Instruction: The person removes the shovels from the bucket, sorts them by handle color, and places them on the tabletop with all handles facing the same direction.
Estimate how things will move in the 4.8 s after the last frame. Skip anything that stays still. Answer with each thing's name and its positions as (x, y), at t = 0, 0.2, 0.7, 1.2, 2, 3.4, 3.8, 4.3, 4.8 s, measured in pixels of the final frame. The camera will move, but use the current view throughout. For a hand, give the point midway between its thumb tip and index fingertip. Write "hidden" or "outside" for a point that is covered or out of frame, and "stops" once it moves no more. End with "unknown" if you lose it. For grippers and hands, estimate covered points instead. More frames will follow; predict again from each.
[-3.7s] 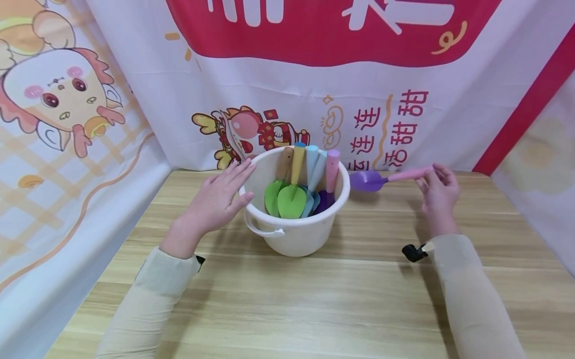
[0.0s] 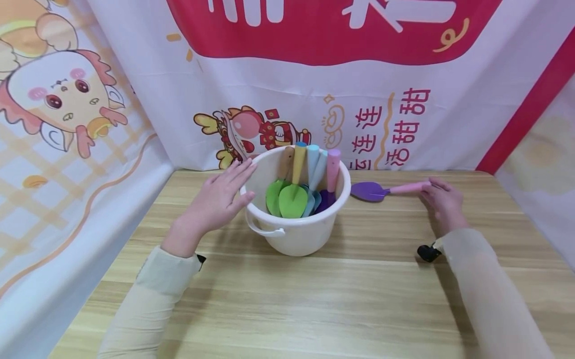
right hand: (418, 184) (417, 185) (420, 186) (424, 187) (437, 174) (411, 136) (394, 134) (357, 151) (343, 155)

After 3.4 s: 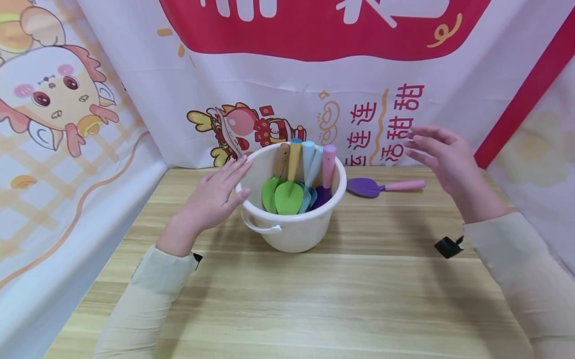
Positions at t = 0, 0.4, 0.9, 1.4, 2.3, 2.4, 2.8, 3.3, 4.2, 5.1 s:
right hand: (406, 132) (389, 130) (352, 147) (338, 152) (323, 154) (323, 155) (321, 157) (320, 160) (318, 155) (322, 144)

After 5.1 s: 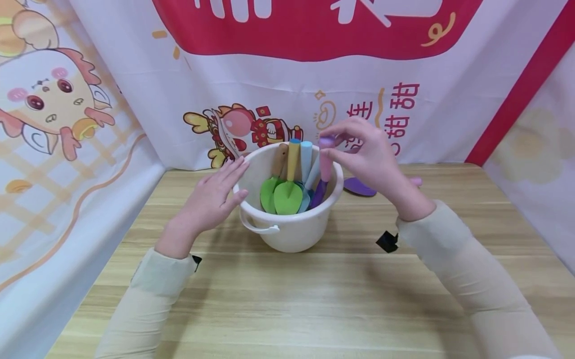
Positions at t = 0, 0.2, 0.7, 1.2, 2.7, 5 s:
purple shovel with pink handle: (323, 181) (326, 177) (334, 167) (340, 161) (378, 130) hidden
right hand: (319, 144) (323, 138) (338, 124) (352, 114) (432, 75) unknown

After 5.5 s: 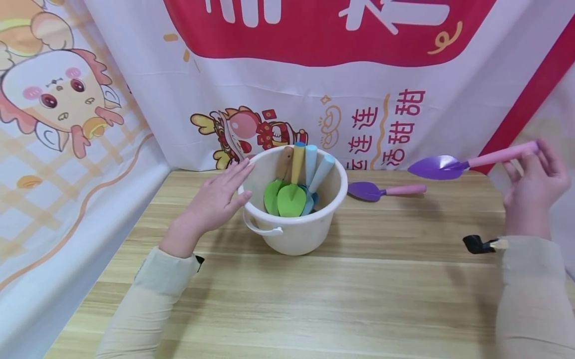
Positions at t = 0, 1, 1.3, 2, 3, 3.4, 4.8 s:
purple shovel with pink handle: (467, 165) (480, 184) (483, 190) (479, 198) (468, 201) (467, 201) hidden
right hand: (525, 146) (534, 172) (534, 178) (528, 186) (512, 193) (510, 196) unknown

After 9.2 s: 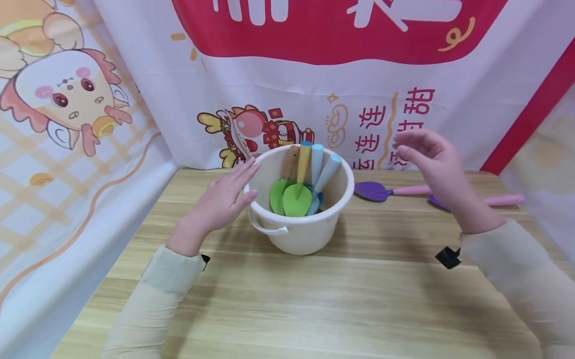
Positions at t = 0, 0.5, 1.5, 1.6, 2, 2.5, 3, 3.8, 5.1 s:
light blue shovel: (317, 190) (317, 190) (318, 190) (317, 189) (317, 190) (315, 192) (317, 193) (325, 191) (330, 184)
right hand: (391, 142) (357, 157) (327, 162) (326, 162) (324, 164) (317, 168) (320, 165) (325, 164) (337, 148)

